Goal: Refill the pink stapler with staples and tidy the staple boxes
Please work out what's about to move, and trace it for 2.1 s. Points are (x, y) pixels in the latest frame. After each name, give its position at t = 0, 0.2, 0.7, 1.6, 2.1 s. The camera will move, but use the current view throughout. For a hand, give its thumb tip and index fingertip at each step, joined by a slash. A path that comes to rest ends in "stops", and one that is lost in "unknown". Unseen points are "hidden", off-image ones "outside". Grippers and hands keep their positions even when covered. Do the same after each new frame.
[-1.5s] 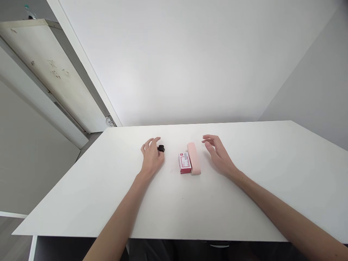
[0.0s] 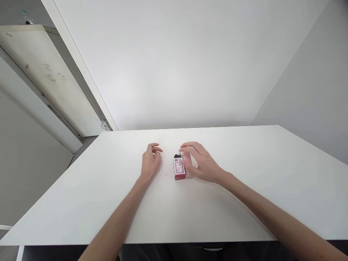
pink stapler: (188, 162) (188, 162) (191, 150) hidden hidden
right hand: (183, 161)/(179, 153) (166, 184)/(170, 169) (175, 174)/(183, 170) unknown

